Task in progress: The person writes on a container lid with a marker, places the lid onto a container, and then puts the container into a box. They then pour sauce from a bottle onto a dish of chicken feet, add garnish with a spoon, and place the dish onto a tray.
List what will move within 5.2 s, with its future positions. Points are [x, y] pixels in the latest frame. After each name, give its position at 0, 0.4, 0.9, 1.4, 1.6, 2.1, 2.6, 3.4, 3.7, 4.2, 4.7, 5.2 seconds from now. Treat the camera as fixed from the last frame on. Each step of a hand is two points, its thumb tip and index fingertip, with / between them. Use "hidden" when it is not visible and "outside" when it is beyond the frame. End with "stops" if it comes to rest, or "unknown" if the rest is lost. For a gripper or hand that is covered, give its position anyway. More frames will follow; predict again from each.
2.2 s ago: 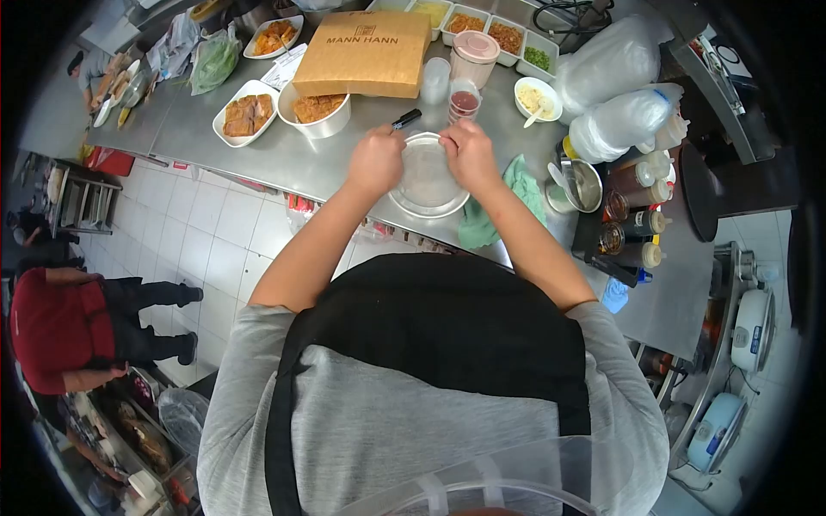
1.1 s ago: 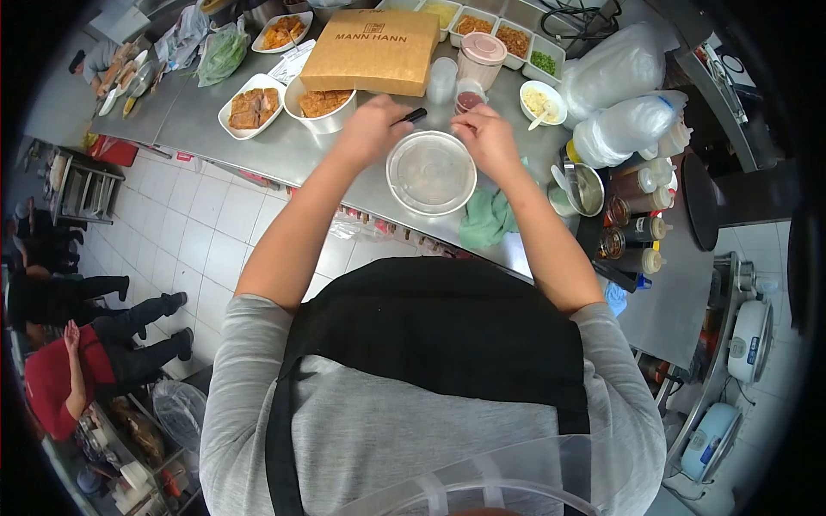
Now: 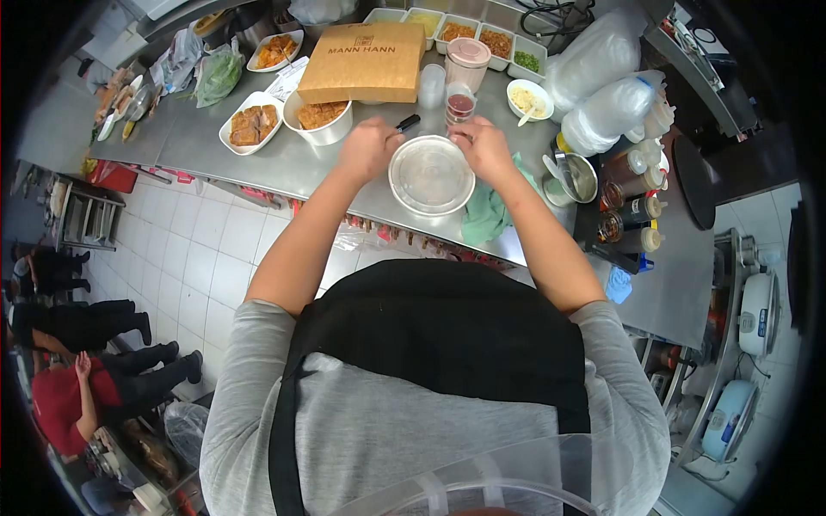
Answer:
black marker: [405, 124] [405, 124] [405, 124] [405, 124] [405, 124] [390, 130] [375, 137] [488, 136] [572, 146] [441, 164] [449, 160] [451, 163]
left hand: [397, 142]/[395, 136] [421, 141]/[416, 139] [430, 176]/[419, 131] [457, 202]/[457, 132] [437, 148]/[433, 123] [428, 134]/[424, 132] [362, 155]/[358, 147] [484, 255]/[475, 239] [433, 238]/[428, 236] [426, 238]/[421, 226] [425, 232]/[430, 212] [420, 232]/[430, 211]
right hand: [452, 141]/[452, 135] [432, 140]/[436, 140] [447, 158]/[457, 127] [755, 175]/[760, 175] [760, 117]/[758, 102] [719, 122]/[716, 100] [493, 200]/[484, 178] [546, 182]/[517, 223] [632, 107]/[565, 122] [416, 158]/[428, 163] [425, 152]/[437, 159] [427, 156]/[439, 163]

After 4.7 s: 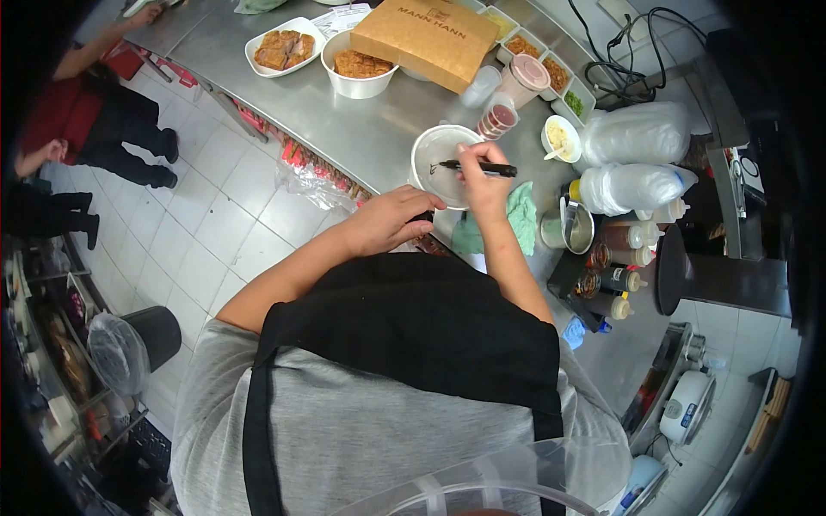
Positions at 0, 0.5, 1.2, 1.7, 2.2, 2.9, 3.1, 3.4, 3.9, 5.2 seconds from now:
white paper tub with clear lid: [449, 165] [449, 165] [449, 165] [449, 165] [449, 165] [449, 165] [449, 165] [449, 165] [451, 167] [252, 0]
black marker: [480, 168] [478, 171] [487, 170] [494, 167] [502, 166] [500, 207] [482, 228] [541, 268] [513, 188] [460, 127]
left hand: [430, 228]/[441, 210] [424, 226]/[441, 209] [428, 228]/[443, 210] [430, 227]/[432, 216] [429, 227]/[430, 217] [464, 221]/[461, 208] [458, 238]/[447, 226] [520, 276]/[507, 261] [422, 141]/[407, 141] [244, 4]/outside
right hand: [459, 149]/[467, 161] [458, 154]/[467, 166] [472, 151]/[480, 164] [481, 150]/[487, 163] [489, 146]/[495, 162] [480, 186]/[485, 198] [494, 229]/[505, 228] [528, 273]/[550, 270] [513, 208]/[517, 203] [341, 93]/[332, 79]

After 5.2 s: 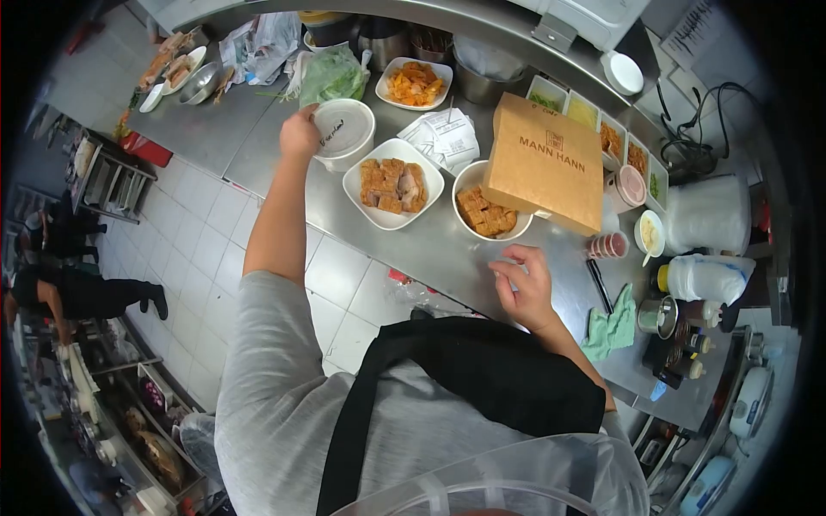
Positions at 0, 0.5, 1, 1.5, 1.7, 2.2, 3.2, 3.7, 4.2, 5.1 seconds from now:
white paper tub of fried food: [489, 208] [489, 208] [489, 208] [489, 208] [489, 208] [489, 208] [489, 208] [489, 208] [492, 250] [643, 393]
left hand: [313, 119]/[315, 106] [304, 115]/[305, 113] [292, 127]/[293, 131] [294, 131]/[292, 133] [294, 128]/[294, 123] [296, 133]/[300, 131] [261, 177]/[262, 175] [337, 166]/[338, 168] [437, 225]/[424, 231] [406, 262]/[403, 266]
right hand: [503, 275]/[496, 264] [343, 103]/[339, 101] [317, 124]/[312, 127] [315, 124]/[312, 126] [312, 126]/[312, 128] [311, 126]/[309, 126] [360, 55]/[355, 50] [526, 270]/[531, 271] [563, 324]/[566, 324] unknown

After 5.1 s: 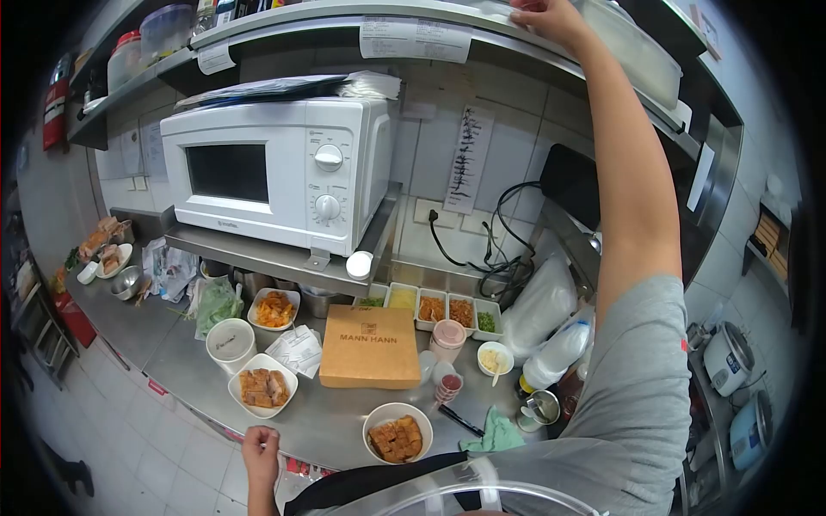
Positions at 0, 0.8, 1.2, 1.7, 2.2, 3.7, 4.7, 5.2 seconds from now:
white paper tub of fried food: [396, 436] [396, 436] [396, 436] [396, 436] [396, 436] [396, 436] [420, 446] [431, 447]
clear round plastic lid: hidden [415, 381] [444, 420] [437, 447] [441, 447] [401, 433] [398, 442] [404, 456]
stack of clear plastic lids: [503, 9] [418, 373] [444, 415] [437, 445] [440, 445] [382, 351] stops
left hand: [274, 434]/[273, 437] [422, 407]/[407, 363] [438, 420]/[434, 386] [436, 413]/[438, 410] [437, 410]/[436, 409] [372, 428]/[364, 429] [374, 422]/[376, 414] [389, 436]/[387, 430]
right hand: [515, 17]/[517, 10] [427, 387]/[421, 375] [457, 393]/[454, 375] [447, 415]/[450, 409] [447, 413]/[449, 406] [424, 417]/[422, 409] [418, 422]/[410, 413] [422, 437]/[415, 429]

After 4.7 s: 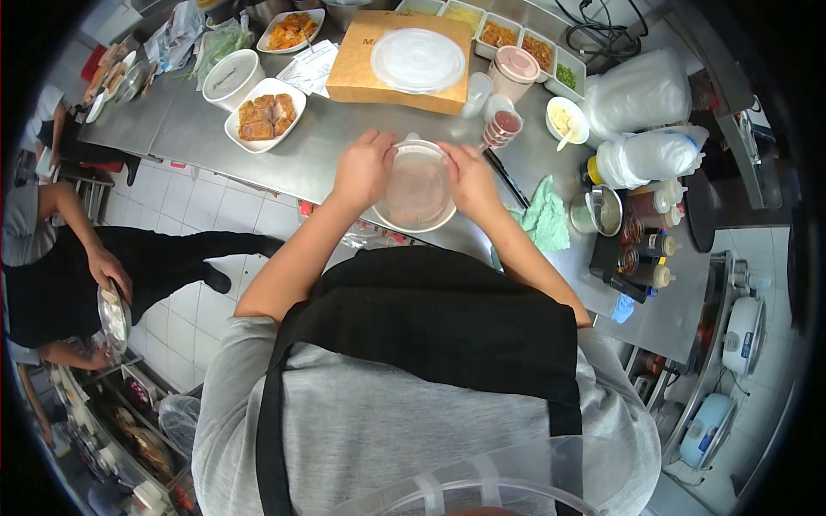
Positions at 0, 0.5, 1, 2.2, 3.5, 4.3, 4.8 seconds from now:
white paper tub of fried food: [416, 190] [422, 206] [428, 204] [428, 201] [431, 200] [433, 201] [438, 206]
clear round plastic lid: [416, 184] [420, 206] [426, 206] [428, 199] [430, 199] [433, 199] [438, 203]
left hand: [388, 151]/[394, 140] [404, 173]/[405, 164] [413, 170]/[415, 163] [413, 161]/[415, 156] [420, 164]/[416, 164] [425, 161]/[432, 155] [422, 169]/[439, 157]
right hand: [448, 162]/[441, 148] [449, 184]/[442, 171] [446, 177]/[439, 167] [448, 164]/[439, 156] [453, 171]/[452, 164] [469, 185]/[469, 172] [471, 183]/[472, 179]

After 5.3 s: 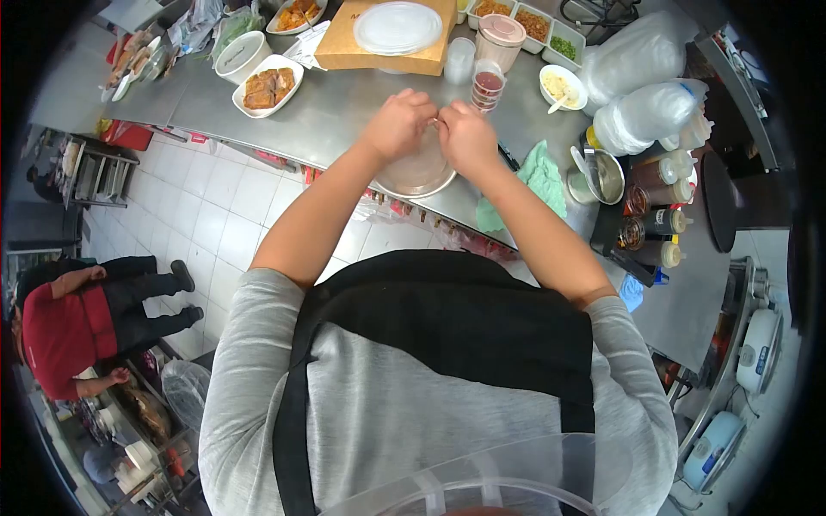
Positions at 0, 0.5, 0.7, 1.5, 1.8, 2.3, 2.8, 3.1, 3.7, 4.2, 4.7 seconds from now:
black marker: [507, 157] [507, 157] [507, 157] [507, 157] [507, 157] [507, 157] [507, 157] [507, 157] hidden hidden [547, 148]
white paper tub of fried food: [416, 159] [407, 128] stops
clear round plastic lid: [416, 155] [412, 126] stops
left hand: [427, 120]/[432, 116] [410, 145]/[404, 102] [418, 145]/[404, 90] [645, 313]/[645, 313] [663, 283]/[655, 291] [654, 281]/[646, 282] [623, 247]/[614, 221] [333, 113]/[294, 113] [352, 123]/[340, 100] [350, 116]/[327, 102] [477, 172]/[479, 125]
right hand: [440, 118]/[443, 119] [419, 145]/[438, 104] [433, 131]/[456, 86] [670, 264]/[676, 260] [684, 335]/[699, 322] [594, 352]/[603, 346] [581, 317]/[583, 301] [488, 136]/[498, 120] [449, 126]/[465, 115] [454, 114]/[467, 98] [535, 133]/[545, 113]

